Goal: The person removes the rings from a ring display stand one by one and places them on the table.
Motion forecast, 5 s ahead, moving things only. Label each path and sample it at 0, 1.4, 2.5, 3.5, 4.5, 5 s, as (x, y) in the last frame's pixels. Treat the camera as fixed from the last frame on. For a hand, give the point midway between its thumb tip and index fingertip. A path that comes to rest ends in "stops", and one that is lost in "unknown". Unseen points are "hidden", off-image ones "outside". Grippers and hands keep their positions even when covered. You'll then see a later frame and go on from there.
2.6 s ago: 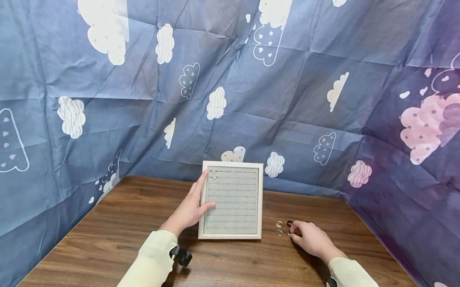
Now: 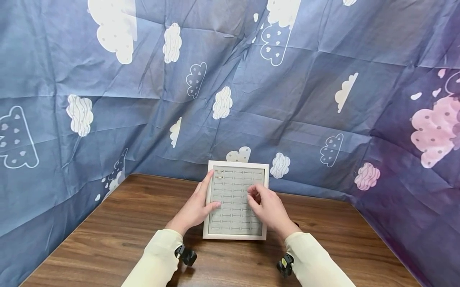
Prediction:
thin silver ring: (219, 177) (219, 177) (219, 179) (229, 189) (261, 199) (276, 210)
right hand: (255, 195) (229, 182) (228, 181) (236, 191) (270, 202) (284, 211)

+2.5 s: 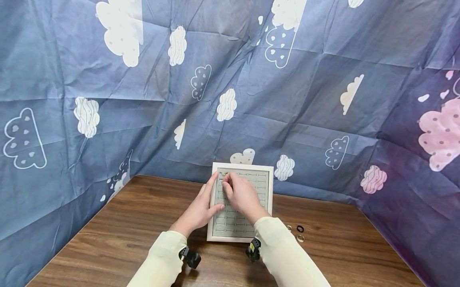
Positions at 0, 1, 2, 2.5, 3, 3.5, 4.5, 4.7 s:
thin silver ring: (224, 181) (233, 191) (266, 201) (280, 212) (285, 224) (287, 232) (289, 248) (289, 248)
right hand: (232, 183) (240, 193) (274, 204) (289, 214) (294, 226) (296, 235) (297, 250) (297, 250)

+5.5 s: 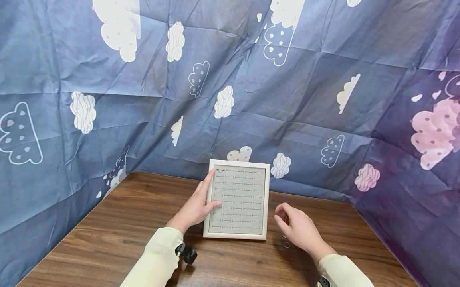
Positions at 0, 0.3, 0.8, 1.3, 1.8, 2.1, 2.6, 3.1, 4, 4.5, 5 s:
small metal ring: (221, 170) (221, 170) (221, 170) (221, 170) (221, 170) (221, 170) (219, 172) (219, 170) (220, 171) (225, 177) (241, 183)
right hand: (283, 215) (274, 209) (256, 199) (241, 188) (230, 177) (225, 175) (224, 177) (224, 172) (229, 171) (232, 177) (248, 184)

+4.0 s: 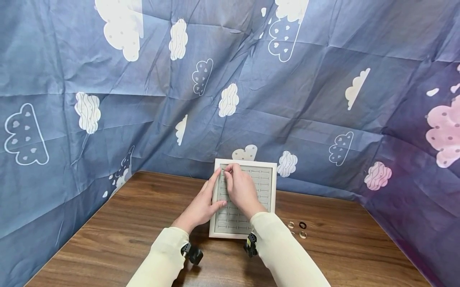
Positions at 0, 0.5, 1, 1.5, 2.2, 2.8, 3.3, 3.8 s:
small metal ring: (225, 171) (229, 176) (246, 182) (265, 189) (290, 201) (306, 220) (309, 235) (305, 244)
right hand: (233, 171) (237, 176) (253, 184) (274, 191) (299, 204) (315, 222) (316, 237) (314, 247)

